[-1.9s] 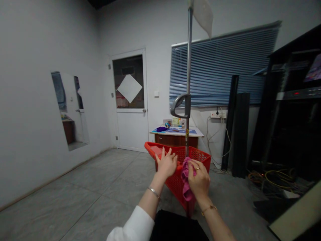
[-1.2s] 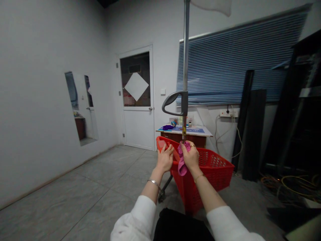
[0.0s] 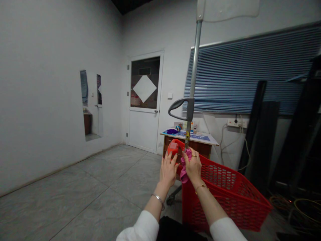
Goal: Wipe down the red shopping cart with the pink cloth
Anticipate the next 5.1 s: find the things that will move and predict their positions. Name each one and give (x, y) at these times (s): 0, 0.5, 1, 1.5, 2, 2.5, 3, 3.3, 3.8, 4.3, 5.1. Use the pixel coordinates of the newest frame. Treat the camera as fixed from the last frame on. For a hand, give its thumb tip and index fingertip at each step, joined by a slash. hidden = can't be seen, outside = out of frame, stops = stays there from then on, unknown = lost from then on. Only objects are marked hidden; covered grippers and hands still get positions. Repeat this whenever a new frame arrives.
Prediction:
pink cloth: (185, 166) (185, 160) (185, 156) (185, 151) (185, 144) (186, 146) (185, 154) (185, 151) (186, 144) (186, 140) (186, 153)
right hand: (184, 154)/(188, 148) (183, 148)/(188, 141) (181, 146)/(187, 138) (182, 141)/(188, 134) (182, 134)/(188, 128) (182, 138)/(189, 130) (181, 144)/(189, 137) (181, 142)/(189, 135) (182, 135)/(190, 129) (183, 131)/(190, 125) (182, 143)/(189, 136)

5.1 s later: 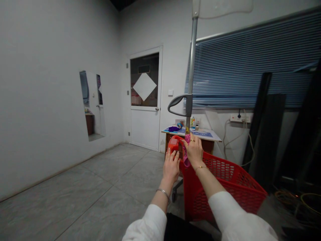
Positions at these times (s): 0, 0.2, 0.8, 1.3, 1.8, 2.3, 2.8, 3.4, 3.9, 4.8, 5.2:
pink cloth: (187, 150) (186, 157) (185, 159) (186, 162) (187, 141) (188, 140) (187, 162) (188, 165) (188, 155) (190, 169) (200, 180)
right hand: (182, 140)/(189, 133) (182, 147)/(189, 140) (182, 149)/(189, 142) (182, 150)/(189, 144) (184, 129)/(190, 123) (184, 132)/(190, 125) (183, 150)/(188, 143) (182, 154)/(188, 147) (182, 145)/(188, 138) (183, 162)/(186, 154) (194, 169)/(194, 165)

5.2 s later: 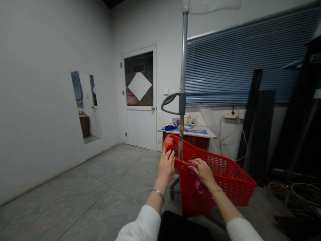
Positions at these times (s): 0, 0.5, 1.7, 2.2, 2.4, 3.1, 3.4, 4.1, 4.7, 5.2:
red shopping cart: (204, 178) (203, 178) (199, 181) (198, 182) (197, 182) (197, 180) stops
pink cloth: (196, 176) (196, 178) (190, 180) (186, 178) (185, 177) (188, 177) (189, 177) (200, 183) (202, 181) (192, 178)
left hand: (173, 158)/(174, 151) (169, 156)/(169, 149) (176, 166)/(176, 158) (180, 165)/(178, 159) (180, 165)/(178, 159) (180, 165)/(179, 159) (180, 165)/(180, 160) (181, 166)/(180, 160) (181, 167)/(182, 161) (181, 166)/(182, 162)
right hand: (190, 166)/(190, 162) (189, 168)/(191, 165) (186, 177)/(187, 169) (185, 174)/(186, 170) (187, 174)/(186, 169) (189, 174)/(188, 167) (190, 176)/(188, 172) (201, 177)/(201, 174) (203, 178)/(202, 176) (193, 174)/(193, 172)

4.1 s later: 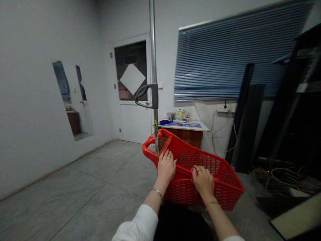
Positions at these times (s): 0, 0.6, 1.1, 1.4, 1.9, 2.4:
pink cloth: (194, 175) (196, 173) (186, 170) (200, 175) (188, 169) (199, 174)
right hand: (195, 169)/(194, 166) (196, 170)/(195, 168) (188, 167)/(187, 164) (202, 171)/(202, 166) (191, 168)/(190, 166) (201, 173)/(201, 171)

